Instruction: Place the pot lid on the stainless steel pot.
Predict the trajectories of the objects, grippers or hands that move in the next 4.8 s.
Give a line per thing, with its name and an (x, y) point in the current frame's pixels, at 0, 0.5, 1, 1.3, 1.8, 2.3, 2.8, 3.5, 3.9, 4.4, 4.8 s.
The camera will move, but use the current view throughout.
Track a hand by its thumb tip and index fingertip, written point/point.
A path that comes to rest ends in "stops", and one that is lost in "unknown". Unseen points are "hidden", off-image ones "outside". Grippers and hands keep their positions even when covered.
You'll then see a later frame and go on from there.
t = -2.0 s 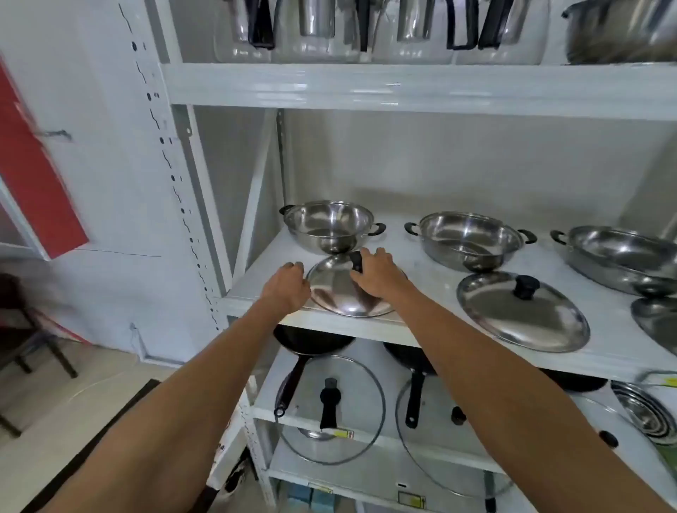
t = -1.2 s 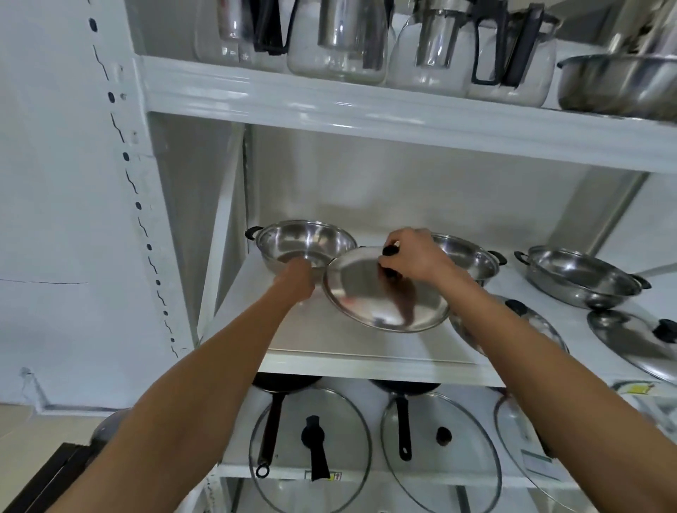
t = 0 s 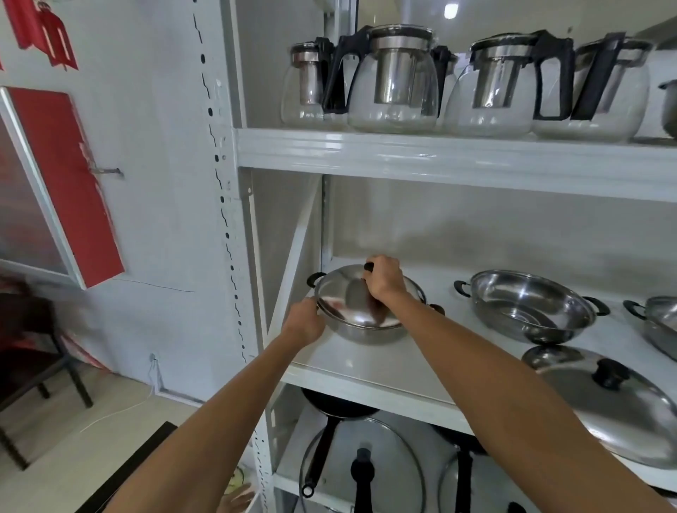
steel lid with black knob: (605, 402) (605, 402) (605, 402) (605, 402) (632, 409) (633, 308) (539, 318) stops
left hand: (314, 316)/(320, 311) (313, 311)/(321, 318) (379, 308)/(384, 281) (531, 337)/(535, 326) (525, 346)/(539, 322) (540, 352)/(548, 353) (486, 331)/(489, 316) (489, 323)/(490, 323) (644, 342)/(644, 316) outside outside
right hand: (367, 273)/(368, 273) (369, 274)/(371, 280) (449, 291)/(455, 294) (631, 363)/(642, 352) (652, 382)/outside (646, 278)/outside (553, 291)/(563, 291) (553, 301)/(570, 301) outside outside outside

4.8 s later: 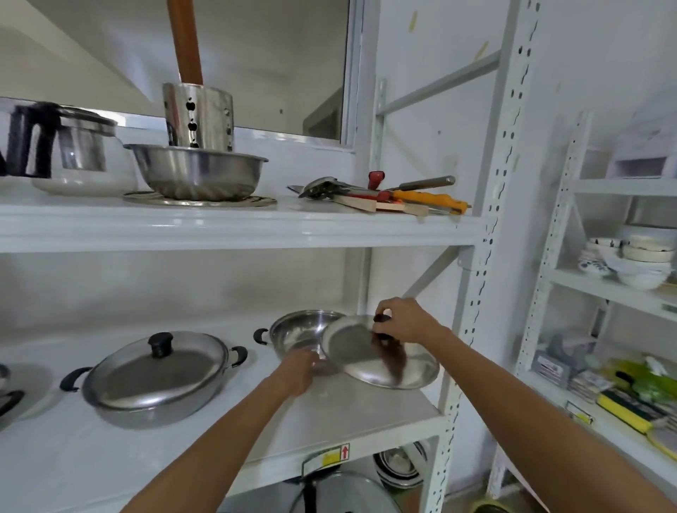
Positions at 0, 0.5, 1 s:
steel lid with black knob: (380, 352) (311, 341) (325, 346)
left hand: (298, 375)/(314, 368) (255, 376)/(267, 359) (268, 372)/(280, 357)
right hand: (372, 328)/(378, 321) (302, 323)/(310, 318) (325, 325)/(331, 328)

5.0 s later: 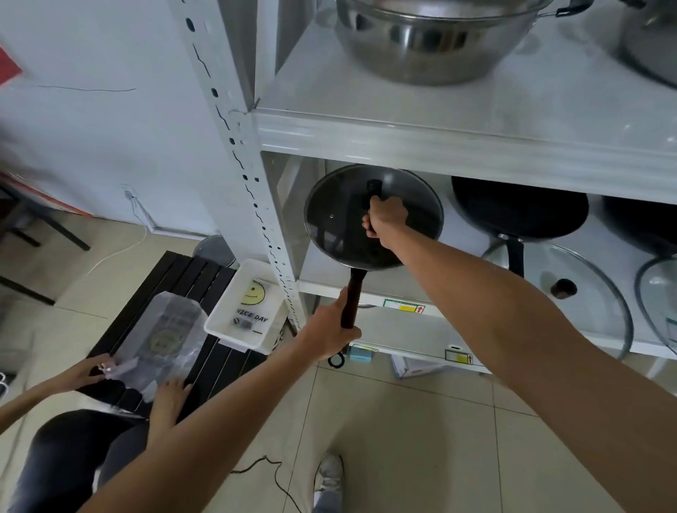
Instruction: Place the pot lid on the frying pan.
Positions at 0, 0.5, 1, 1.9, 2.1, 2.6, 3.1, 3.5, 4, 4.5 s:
glass lid with brown knob: (566, 299) (566, 299) (566, 299) (566, 299) (566, 299) (566, 299) (566, 299) (565, 307) (560, 310) (665, 327)
black frying pan with black handle: (519, 208) (519, 208) (519, 208) (519, 208) (519, 208) (519, 208) (519, 208) (520, 216) (511, 226) (517, 223)
left hand: (358, 333)/(353, 288) (357, 331)/(351, 286) (360, 332)/(354, 289) (365, 333)/(359, 290) (363, 332)/(357, 292) (362, 334)/(357, 291) (397, 314)/(387, 280) (537, 285)/(525, 265) (506, 273)/(507, 243) (529, 295)/(524, 261)
right hand: (377, 199)/(371, 211) (375, 195)/(368, 209) (380, 197)/(372, 210) (381, 196)/(375, 210) (380, 197)/(371, 208) (381, 195)/(372, 210) (457, 207)/(454, 228) (586, 281)/(591, 268) (566, 293)/(573, 286) outside

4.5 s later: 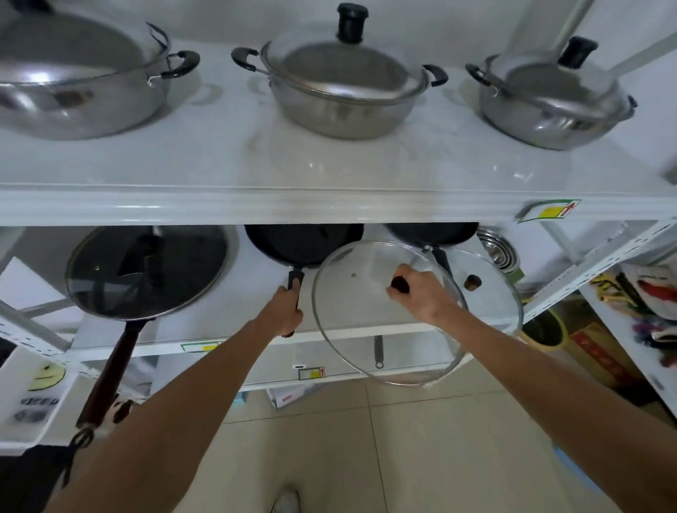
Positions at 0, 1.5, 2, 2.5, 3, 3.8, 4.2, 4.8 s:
glass lid with brown knob: (389, 312) (320, 260) (328, 258) stops
glass lid with knob and label: (481, 291) (481, 291) (433, 295) (426, 307) (436, 332) (418, 256) (409, 261) (407, 257)
black frying pan with black handle: (304, 242) (319, 263) (328, 260) stops
black frying pan with black handle: (432, 234) (432, 234) (432, 234) (415, 231) (415, 227) (422, 251) (426, 260) (430, 259)
left hand: (299, 309)/(295, 278) (335, 353)/(316, 324) (454, 294)/(438, 279) (433, 283)/(428, 269) (417, 276)/(410, 261) (479, 339)/(459, 316) (494, 352)/(470, 327) (496, 352)/(469, 327)
right hand: (390, 288)/(399, 284) (333, 243)/(344, 233) (485, 276)/(489, 269) (470, 286)/(473, 281) (500, 308)/(507, 306) (470, 234)/(476, 230) (451, 237)/(454, 232) (447, 237)/(453, 226)

